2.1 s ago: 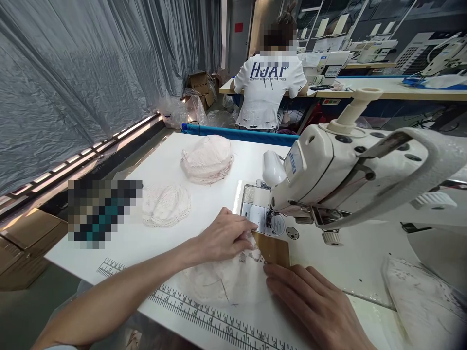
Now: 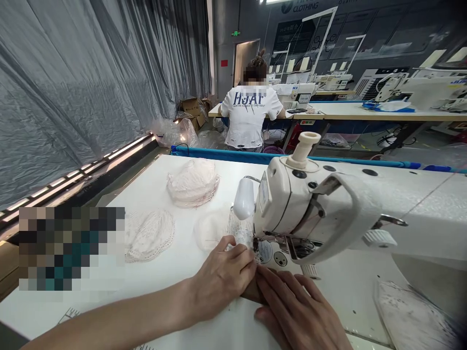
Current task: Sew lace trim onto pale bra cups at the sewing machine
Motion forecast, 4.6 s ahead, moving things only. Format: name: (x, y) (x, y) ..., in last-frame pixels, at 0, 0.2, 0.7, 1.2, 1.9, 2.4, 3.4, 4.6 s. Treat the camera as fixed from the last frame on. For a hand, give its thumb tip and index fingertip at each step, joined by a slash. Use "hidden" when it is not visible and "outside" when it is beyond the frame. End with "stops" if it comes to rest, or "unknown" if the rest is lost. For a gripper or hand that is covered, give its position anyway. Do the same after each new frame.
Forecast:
pale bra cup with white lace trim: (226, 234) (226, 235) (227, 234) (226, 234) (226, 232) (226, 224) outside hidden
left hand: (249, 263)/(254, 267) (249, 266)/(252, 271) (248, 265)/(250, 272) (249, 265)/(250, 271) (248, 263)/(249, 268) (244, 254)/(251, 255) unknown
right hand: (265, 303)/(256, 278) (263, 304)/(256, 278) (263, 301)/(256, 278) (263, 301)/(255, 277) (261, 297)/(254, 273) (259, 292)/(254, 267) unknown

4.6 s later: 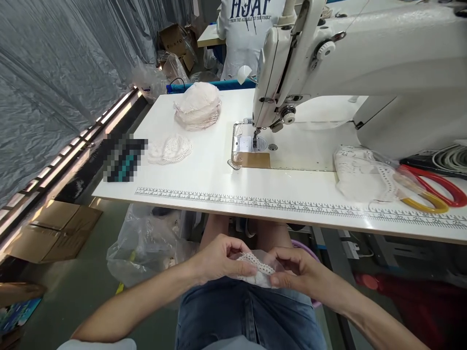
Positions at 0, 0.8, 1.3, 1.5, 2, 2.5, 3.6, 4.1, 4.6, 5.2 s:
pale bra cup with white lace trim: (258, 268) (261, 257) (261, 258) (262, 260) (255, 257) (255, 263) (256, 263) (259, 259) stops
left hand: (262, 274)/(254, 266) (261, 258)/(255, 261) (266, 270)/(261, 258) (261, 259)/(258, 262) (254, 244)/(247, 258) (261, 255)/(256, 257) (261, 257)/(255, 263) (261, 247)/(252, 260) (259, 257)/(252, 258) (260, 269)/(259, 259)
right hand: (268, 281)/(268, 277) (267, 253)/(273, 268) (263, 251)/(272, 266) (264, 252)/(273, 268) (263, 266)/(269, 274) (266, 257)/(278, 276) (268, 277)/(262, 270) (263, 269)/(266, 274) (268, 260)/(272, 276) (261, 263)/(267, 275)

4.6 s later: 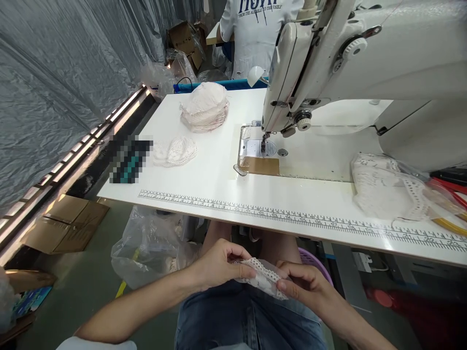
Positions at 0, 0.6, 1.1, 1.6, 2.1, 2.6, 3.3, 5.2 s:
pale bra cup with white lace trim: (263, 276) (264, 277) (266, 278) (263, 279) (255, 267) (258, 279) (232, 249) (240, 143)
left hand: (264, 275)/(256, 273) (265, 288)/(264, 275) (264, 276)/(263, 277) (263, 266)/(261, 270) (256, 252)/(248, 257) (257, 266)/(253, 268) (254, 213)/(254, 219) (256, 145)/(264, 147)
right hand: (274, 279)/(278, 295) (266, 280)/(272, 292) (266, 279)/(267, 280) (263, 263)/(270, 276) (275, 268)/(274, 287) (268, 288)/(273, 292) (256, 219)/(266, 238) (283, 168)/(266, 161)

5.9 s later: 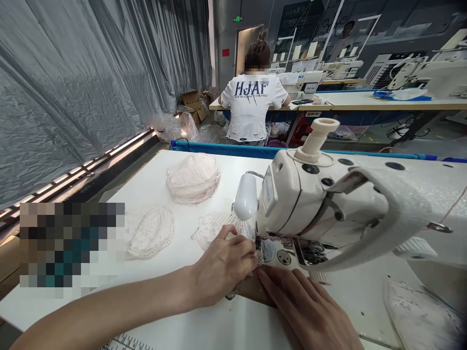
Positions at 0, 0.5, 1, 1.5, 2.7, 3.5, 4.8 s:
pale bra cup with white lace trim: (224, 234) (224, 233) (225, 234) (225, 232) (226, 224) outside (279, 269)
left hand: (252, 260)/(258, 265) (253, 262)/(264, 263) (253, 263)/(257, 271) (254, 265)/(258, 270) (249, 249)/(250, 258) outside (246, 246)/(252, 248)
right hand: (287, 297)/(259, 272) (283, 295)/(258, 272) (284, 296)/(263, 283) (278, 294)/(258, 277) (270, 288)/(258, 266) (319, 334)/(256, 289) (288, 258)/(278, 257)

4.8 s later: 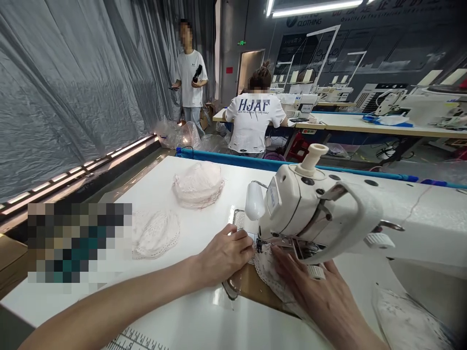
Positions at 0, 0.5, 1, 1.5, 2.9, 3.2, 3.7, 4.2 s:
pale bra cup with white lace trim: (279, 272) (277, 267) (279, 268) (278, 264) (275, 253) (270, 266) hidden hidden
left hand: (249, 250)/(253, 253) (251, 268)/(257, 274) (251, 270)/(259, 275) (253, 273)/(259, 274) (243, 249)/(255, 252) (238, 282)/(257, 258) unknown
right hand: (287, 262)/(278, 261) (277, 297)/(262, 292) (275, 299)/(264, 299) (272, 317)/(264, 281) (275, 273)/(274, 253) (285, 285)/(278, 293) unknown

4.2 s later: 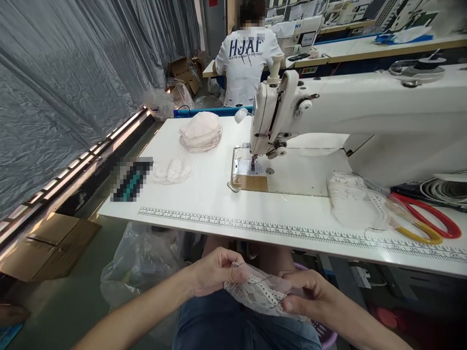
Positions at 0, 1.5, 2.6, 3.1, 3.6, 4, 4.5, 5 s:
pale bra cup with white lace trim: (261, 291) (257, 292) (254, 297) (251, 292) (252, 287) (265, 285) (267, 288) (260, 294)
left hand: (248, 275)/(242, 278) (261, 291)/(254, 290) (251, 303)/(246, 296) (247, 301)/(251, 310) (250, 304)/(259, 308) (254, 286)/(264, 290) (268, 284)/(265, 288) (275, 287)/(253, 285)
right hand: (280, 305)/(284, 316) (265, 309)/(269, 308) (260, 303)/(268, 311) (265, 300)/(263, 306) (264, 281)/(270, 294) (294, 286)/(295, 300) (268, 296)/(268, 287) (281, 297)/(272, 289)

